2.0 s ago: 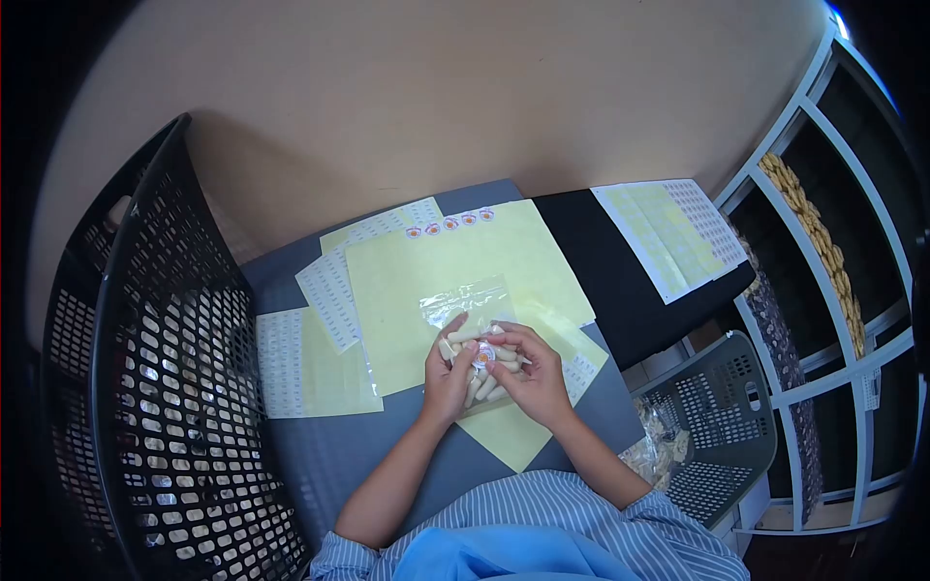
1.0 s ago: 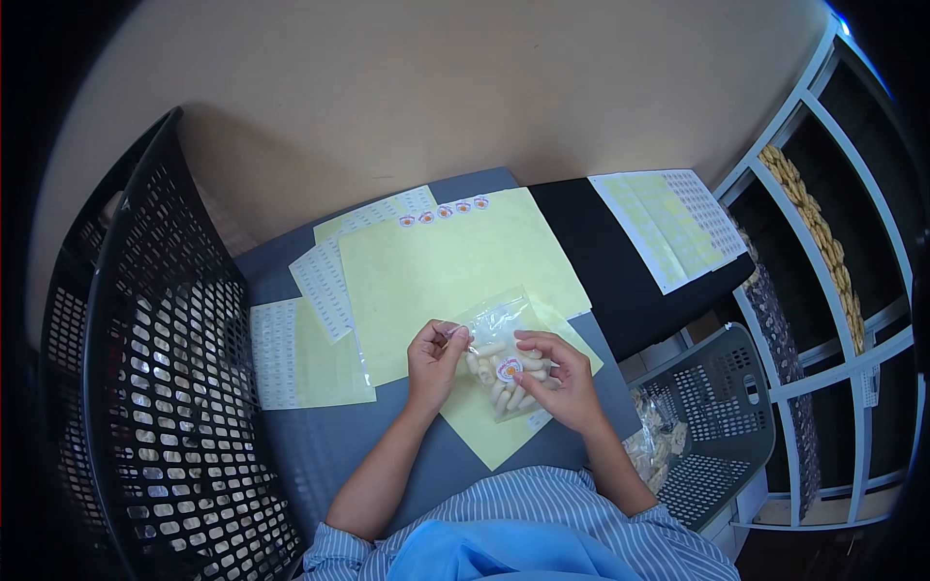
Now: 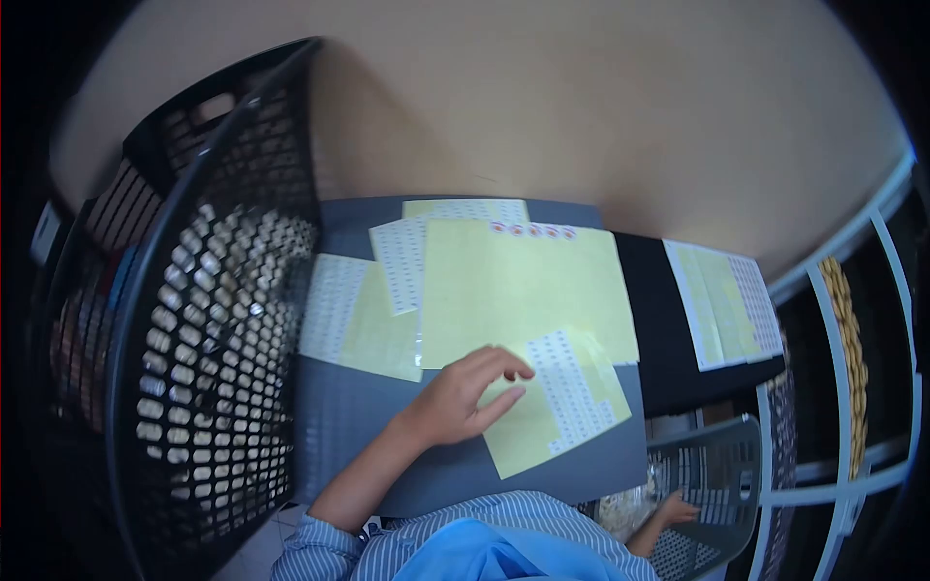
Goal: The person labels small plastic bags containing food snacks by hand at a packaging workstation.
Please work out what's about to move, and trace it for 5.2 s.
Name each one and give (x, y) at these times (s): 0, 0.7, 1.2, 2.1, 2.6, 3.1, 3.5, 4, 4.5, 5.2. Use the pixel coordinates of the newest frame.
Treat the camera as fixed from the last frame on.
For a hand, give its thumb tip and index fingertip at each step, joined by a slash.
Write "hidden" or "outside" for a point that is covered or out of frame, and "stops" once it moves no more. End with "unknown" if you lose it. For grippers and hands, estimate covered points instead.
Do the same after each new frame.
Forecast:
clear bag of white snack sticks: hidden (248, 354) (248, 354) hidden hidden hidden (287, 330) (275, 337) (264, 343) outside
clear bag of white snack sticks: hidden (252, 419) (252, 419) (252, 419) (252, 419) (252, 419) (252, 419) (252, 419) (252, 411) outside
left hand: (514, 383)/(521, 372) (352, 464)/(350, 456) unknown

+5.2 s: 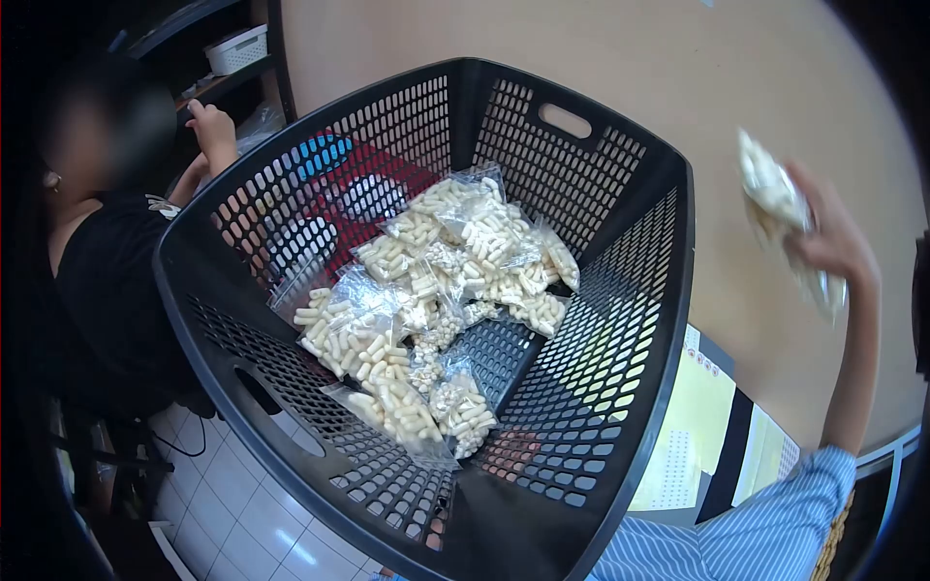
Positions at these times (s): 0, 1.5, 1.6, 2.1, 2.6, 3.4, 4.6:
clear bag of white snack sticks: (539, 309) (528, 302) (528, 302) (519, 278) (442, 231) (693, 398) (697, 455)
clear bag of white snack sticks: (770, 189) hidden hidden hidden hidden (622, 404) (622, 404)
clear bag of white snack sticks: (788, 225) hidden hidden hidden hidden (570, 413) (580, 416)
left hand: (538, 220)/(541, 205) (486, 305)/(486, 288) (486, 312)/(486, 295) (488, 347)/(486, 330) (510, 405)/(508, 388) (558, 442)/(566, 437) (694, 445)/(695, 436)
right hand: (793, 235)/(775, 182) (563, 358)/(546, 344) (541, 348)/(541, 327) (555, 337)/(548, 323) (502, 240)/(474, 227) (689, 422)/(703, 408) (704, 441)/(703, 437)

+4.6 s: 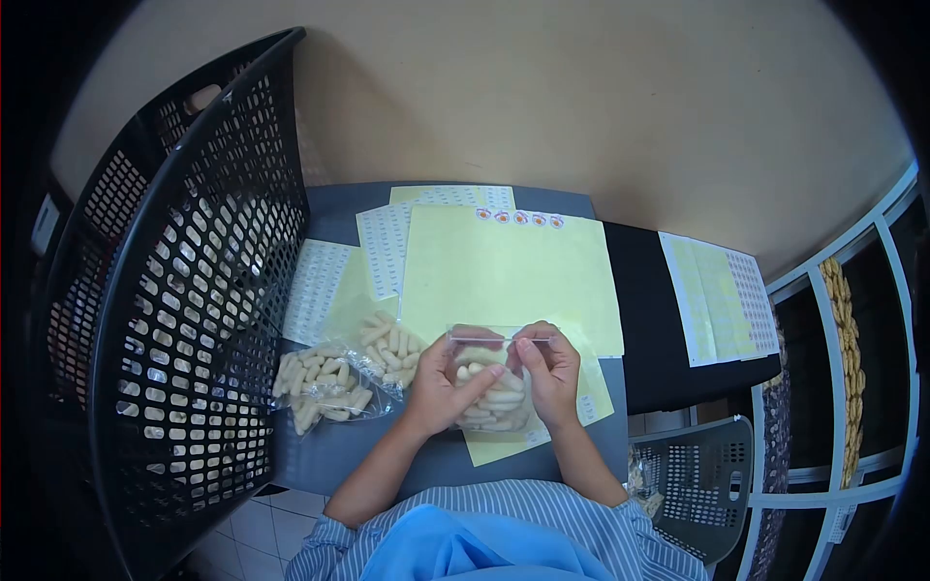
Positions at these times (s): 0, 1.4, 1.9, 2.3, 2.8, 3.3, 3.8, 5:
clear bag of white snack sticks: (490, 383) (487, 373) (480, 375) (478, 374) (486, 370) (491, 372) (480, 387) (516, 365)
left hand: (497, 360)/(493, 345) (479, 360)/(445, 306) (480, 360)/(432, 299) (480, 358)/(435, 301) (463, 351)/(414, 296) (457, 347)/(410, 293) (468, 366)/(409, 302) (505, 357)/(514, 354)
right hand: (519, 345)/(516, 339) (504, 354)/(506, 346) (510, 358)/(510, 351) (511, 356)/(511, 349) (528, 349)/(526, 341) (537, 347)/(537, 336) (500, 367)/(504, 370) (608, 408)/(628, 390)

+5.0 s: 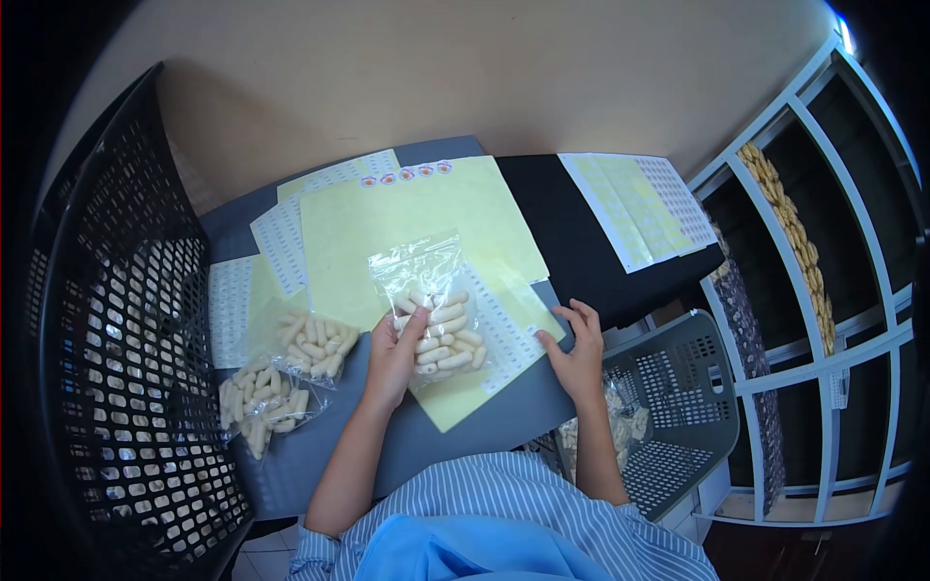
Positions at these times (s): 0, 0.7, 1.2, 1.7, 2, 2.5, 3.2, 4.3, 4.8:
clear bag of white snack sticks: (433, 315) (469, 339) (471, 343) (470, 346) (472, 346) (439, 331) (409, 291) (406, 291) (416, 310)
small yellow sheet of white labels: (482, 341) (500, 342) (513, 340) (512, 341) (510, 339) (483, 333) stops
small white label: hidden hidden hidden hidden hidden (552, 304) (379, 293) (366, 298) (374, 305)
left hand: (419, 310)/(429, 305) (457, 331)/(470, 330) (462, 338)/(475, 337) (463, 338)/(475, 336) (462, 337)/(473, 335) (435, 321)/(438, 306) (408, 315)/(381, 273) (414, 325)/(373, 281) (386, 319)/(388, 294)
right hand: (548, 333)/(562, 309) (562, 321)/(566, 308) (566, 315)/(569, 309) (566, 314)/(568, 310) (563, 310)/(564, 305) (555, 308)/(557, 308) (391, 298)/(392, 289) (375, 300)/(380, 294) (387, 305)/(413, 289)

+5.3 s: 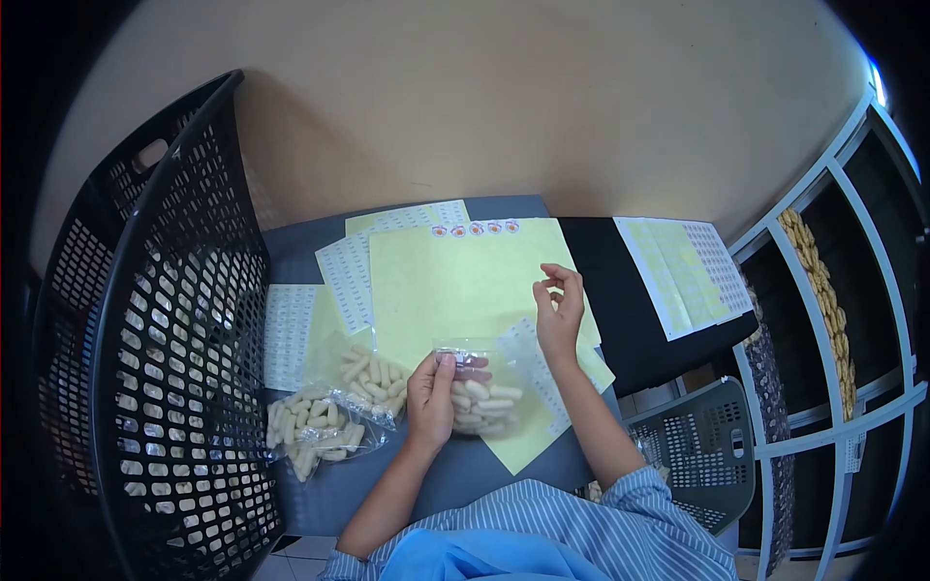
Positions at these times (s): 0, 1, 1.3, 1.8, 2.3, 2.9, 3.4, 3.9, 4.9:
clear bag of white snack sticks: (481, 389) (484, 398) (484, 398) (484, 398) (484, 398) (484, 398) (497, 385) (480, 345) (477, 344)
round red and white sticker: (511, 227) (508, 223) (510, 225) (519, 227) (523, 227) (548, 258) (524, 285) (521, 325) (488, 354)
left hand: (447, 357)/(470, 357) (498, 253)/(501, 219) (499, 253)/(498, 222) (500, 251)/(496, 223) (497, 250)/(497, 217) (509, 263)/(486, 214) (503, 416)/(471, 363) (474, 361)/(477, 342) (463, 357)/(475, 347)
right hand: (537, 284)/(541, 278) (515, 226)/(517, 222) (515, 228)/(516, 225) (521, 229)/(523, 227) (525, 229)/(526, 226) (532, 325)/(557, 263) (511, 341)/(531, 285) (530, 326)/(530, 322) (500, 349)/(501, 347)

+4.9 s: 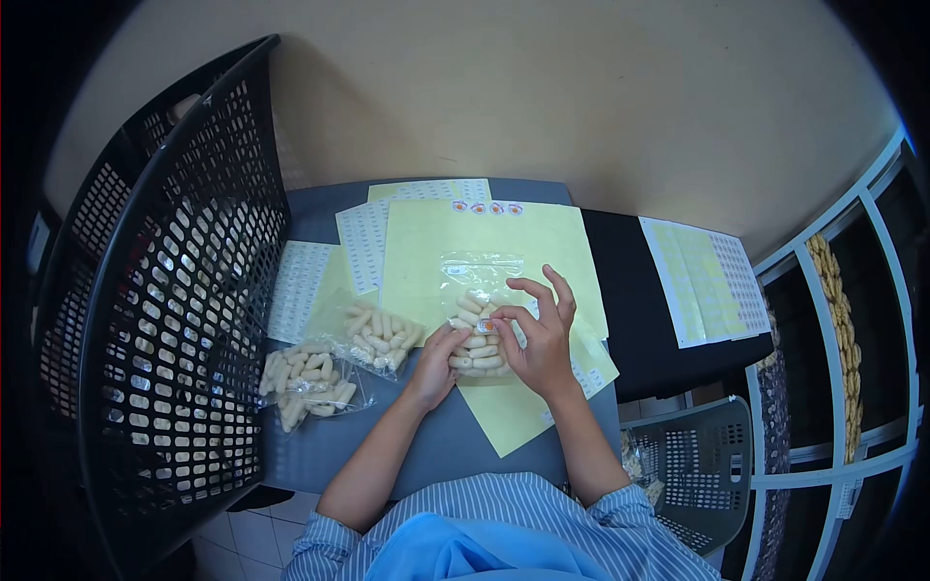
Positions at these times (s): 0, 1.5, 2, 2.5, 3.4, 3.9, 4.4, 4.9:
clear bag of white snack sticks: (481, 320) (479, 324) (487, 332) (479, 323) (524, 314) (661, 460) hidden hidden
clear bag of white snack sticks: (378, 336) (378, 336) (378, 336) (378, 336) (378, 336) (378, 336) (426, 366) (451, 374)
small white label: (456, 270) (453, 272) (463, 278) (449, 275) (503, 263) hidden hidden hidden
round red and white sticker: (487, 325) (481, 325) (487, 332) (482, 326) (526, 323) hidden hidden hidden
left hand: (463, 328)/(476, 320) (466, 329)/(479, 319) (486, 343)/(486, 323) (479, 339)/(478, 316) (488, 369)/(475, 312) (329, 326)/(292, 300) (392, 326)/(354, 268) (441, 340)/(411, 288)
right hand: (500, 323)/(501, 321) (494, 323)/(497, 319) (491, 326)/(499, 310) (490, 324)/(502, 275) (537, 309)/(560, 273) (681, 452)/(703, 452) (522, 348)/(539, 308) (472, 340)/(473, 332)

